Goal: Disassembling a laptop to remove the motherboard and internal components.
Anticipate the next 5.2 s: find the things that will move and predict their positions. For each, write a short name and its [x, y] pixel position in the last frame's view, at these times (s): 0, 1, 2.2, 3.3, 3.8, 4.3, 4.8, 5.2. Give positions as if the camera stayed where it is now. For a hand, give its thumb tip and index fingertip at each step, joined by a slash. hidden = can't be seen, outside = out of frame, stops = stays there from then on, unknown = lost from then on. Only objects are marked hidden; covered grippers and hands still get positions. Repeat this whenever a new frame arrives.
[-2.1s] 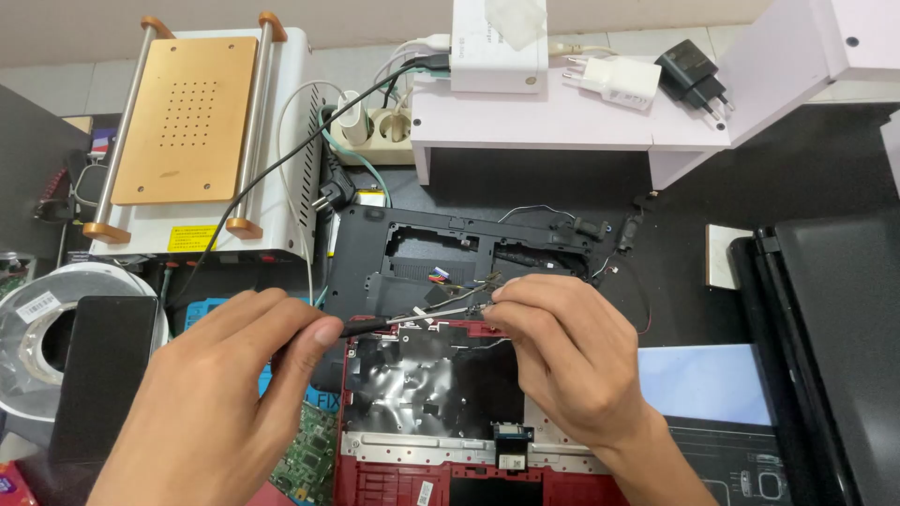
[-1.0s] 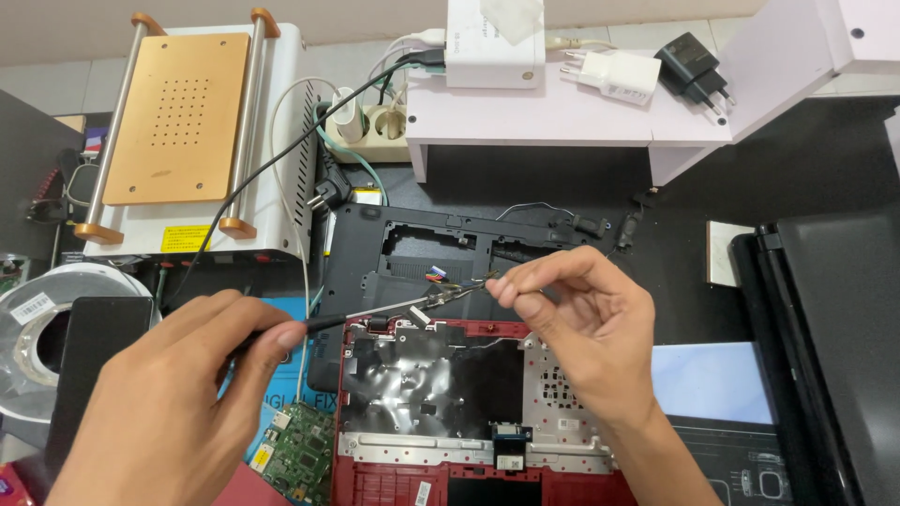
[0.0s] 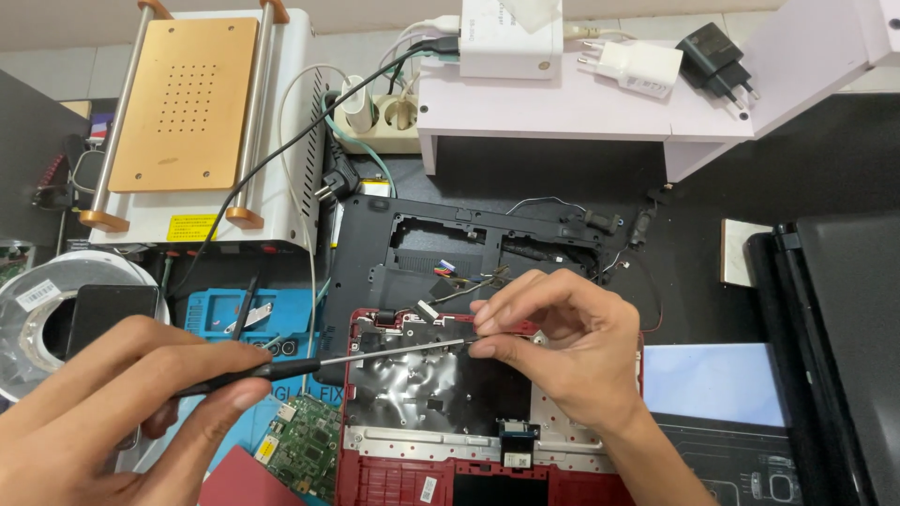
black-handled screwdriver: [288, 368] [287, 365] hidden hidden hidden hidden [297, 323] [267, 330]
left hand: [252, 380]/[249, 359] [268, 386]/[251, 383] [322, 403]/[276, 373] [307, 385]/[272, 384] [303, 405]/[284, 390] [292, 403]/[314, 355] [221, 357]/[229, 334] [234, 341]/[207, 341]
right hand: [480, 347]/[503, 320] [419, 381]/[402, 335] [420, 378]/[400, 338] [422, 383]/[399, 344] [423, 386]/[399, 343] [421, 386]/[401, 346] [423, 374]/[433, 341] [430, 359]/[427, 316]

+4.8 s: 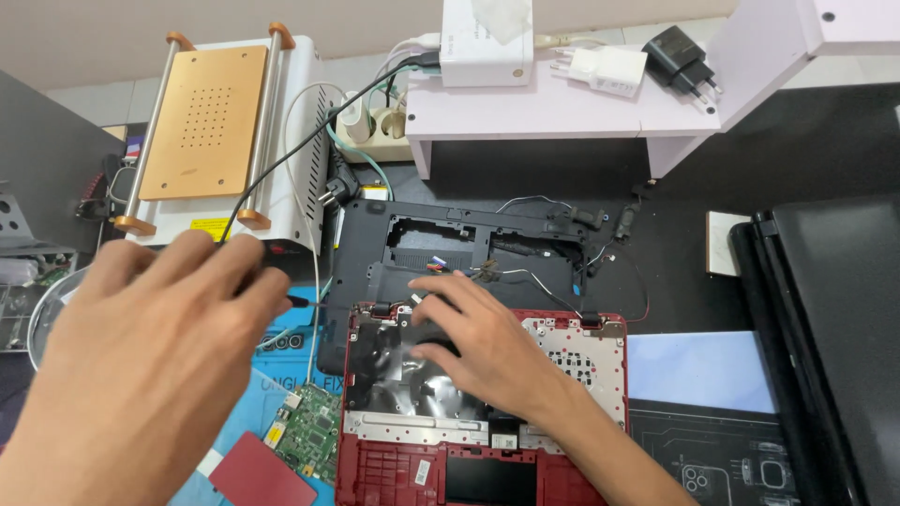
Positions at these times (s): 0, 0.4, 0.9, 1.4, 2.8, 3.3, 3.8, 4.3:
black-handled screwdriver: [298, 302] [272, 310] [293, 311] [309, 318] hidden hidden [314, 294] [347, 310]
left hand: [230, 329]/[238, 309] [243, 319]/[219, 319] [257, 337]/[242, 328] [257, 357]/[276, 318] [263, 376]/[280, 323] [259, 372]/[270, 316] [281, 286]/[256, 287] [306, 291]/[295, 310]
right hand: [415, 354]/[424, 323] [421, 341]/[418, 301] [415, 350]/[412, 319] [417, 350]/[413, 319] [418, 351]/[411, 319] [418, 350]/[414, 318] [458, 312]/[452, 304] [482, 312]/[470, 281]

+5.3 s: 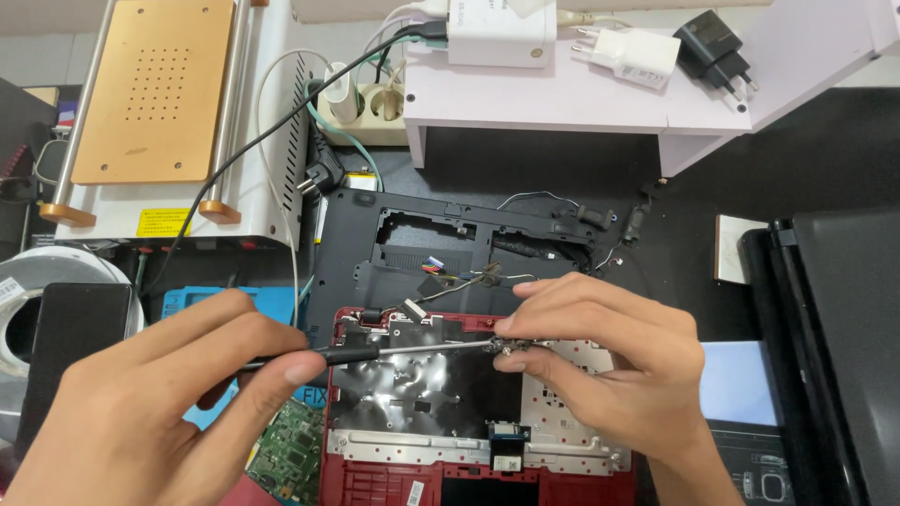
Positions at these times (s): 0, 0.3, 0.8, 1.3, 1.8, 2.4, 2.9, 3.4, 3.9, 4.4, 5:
black-handled screwdriver: [349, 356] [349, 362] [351, 371] [355, 373] [363, 363] [300, 353] [334, 347] [272, 370] [286, 359] hidden hidden
small thin metal bracket: [515, 343] [519, 344] [525, 346] [506, 351] [518, 323] [532, 291] [529, 288] hidden hidden hidden hidden
left hand: [301, 367]/[288, 350] [300, 369]/[281, 361] [300, 372]/[277, 368] [300, 376]/[279, 375] [317, 371]/[291, 361] [252, 362]/[241, 360] [283, 363]/[269, 351] [223, 406]/[216, 368] [263, 399]/[231, 394] [324, 378]/[246, 371] [315, 398]/[333, 344]
right hand: [510, 350]/[513, 323] [509, 354]/[515, 323] [501, 359]/[513, 327] [492, 363]/[504, 332] [502, 343]/[507, 330] [578, 278]/[562, 280] [574, 273]/[556, 273] [462, 339]/[461, 267] [406, 388]/[384, 332] [411, 388]/[384, 334] [415, 389]/[396, 342]

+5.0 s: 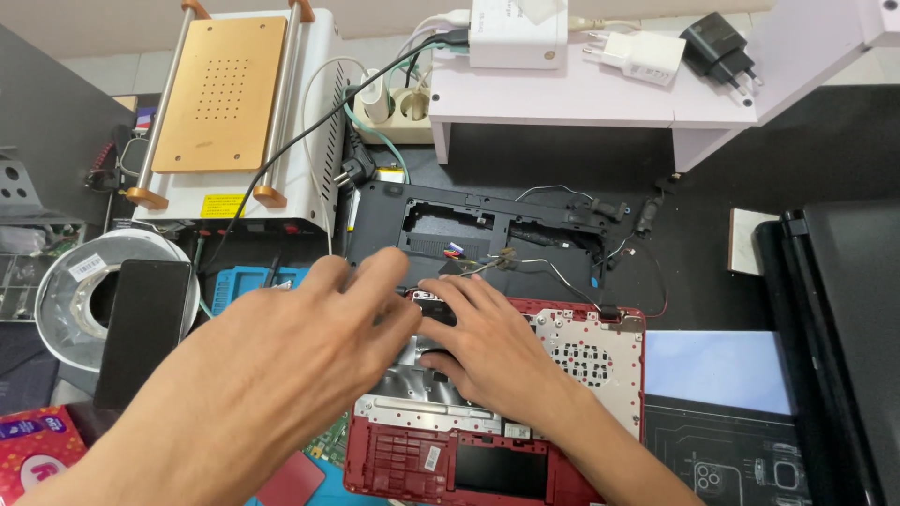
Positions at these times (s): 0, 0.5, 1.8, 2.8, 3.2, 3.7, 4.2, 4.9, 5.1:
black-handled screwdriver: hidden hidden [304, 318] [281, 415] stops
red laptop with keyboard and screen: [496, 396] [496, 396] [496, 396] [500, 407] [508, 411] [509, 410] [517, 395] [526, 317] [527, 318]
left hand: [337, 357]/[355, 310] [324, 348]/[349, 301] [240, 369]/[260, 331] [376, 456]/[350, 428] [381, 463]/[345, 414] [355, 459]/[366, 433] [335, 427]/[336, 384] [374, 185]/[363, 175] [352, 228]/[347, 215]
right hand: [426, 367]/[410, 322] [429, 366]/[416, 326] [432, 374]/[409, 329] [621, 447]/[653, 401] [638, 445]/[650, 409] [706, 459]/[659, 414] [585, 485]/[609, 427] [575, 497]/[580, 432] [576, 499]/[584, 435]

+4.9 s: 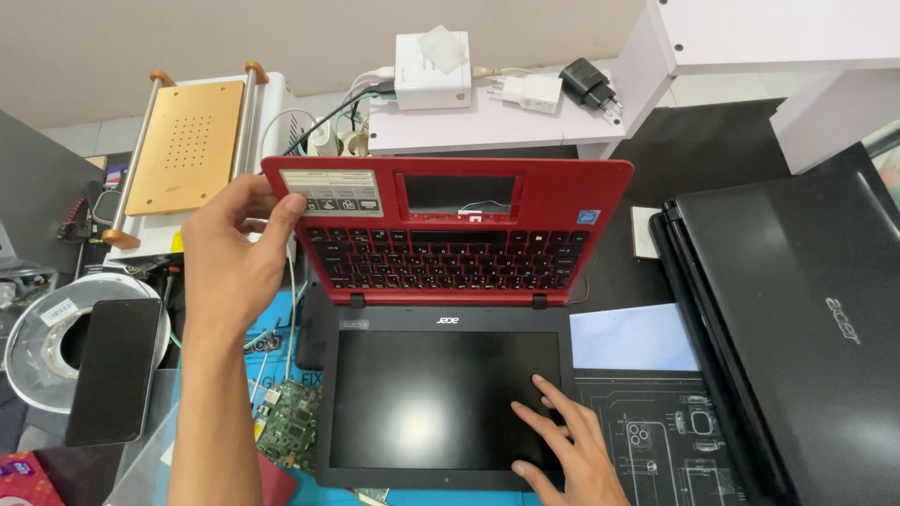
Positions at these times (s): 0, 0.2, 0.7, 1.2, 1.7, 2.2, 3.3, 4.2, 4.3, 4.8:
red laptop with keyboard and screen: [447, 302] [449, 303] [439, 381] [440, 408] [444, 401] [479, 416] [547, 449] [498, 429] [503, 431] [560, 405]
flat black laptop battery: [395, 286] [395, 286] [395, 286] [395, 286] [395, 286] [395, 286] [395, 286] [271, 326] [248, 363] [193, 428]
left hand: [299, 198]/[291, 192] [285, 236]/[280, 226] [258, 437]/[264, 400] [303, 493]/[314, 461] unknown
right hand: [516, 463]/[515, 406] [516, 464]/[518, 407] [557, 445]/[567, 404] [571, 415]/[566, 387] [573, 422]/[576, 377] [614, 444]/[615, 400] [676, 479]/[684, 439] [621, 439]/[623, 398] [628, 443]/[632, 399] [684, 444]/[688, 403]

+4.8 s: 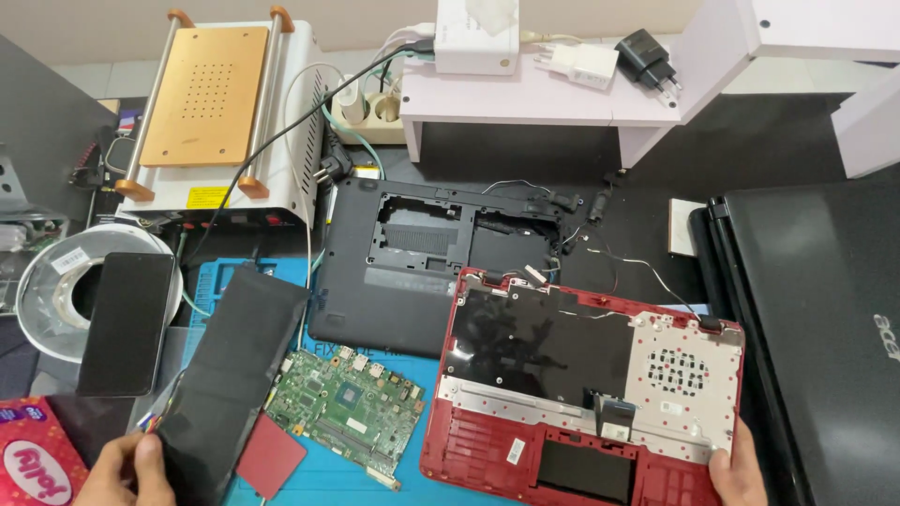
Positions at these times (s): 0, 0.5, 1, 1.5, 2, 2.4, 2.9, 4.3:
red laptop with keyboard and screen: [588, 394] [581, 436] [570, 458] [548, 453] [560, 431] [580, 419] [578, 424] [516, 441]
flat black laptop battery: [225, 382] [247, 352] stops
black laptop bottom cover: [433, 267] [433, 267] [448, 246] [441, 252] [437, 260] stops
green motherboard: [346, 408] [346, 408] [346, 408] [346, 408] [346, 408] [346, 408] [367, 408] [271, 382]
left hand: [149, 441]/[151, 445] [425, 365]/[412, 255] [434, 333]/[452, 215] [434, 277]/[442, 233] [369, 360]/[371, 314] [332, 461]/[354, 331] [347, 424]/[348, 352] [223, 368]/[218, 342]
right hand: [717, 447]/[725, 407] [723, 488]/[727, 444] outside/[725, 466] outside/[699, 460] [701, 479]/[707, 437] [716, 471]/[722, 429] [717, 480]/[722, 435] [632, 474]/[648, 419]

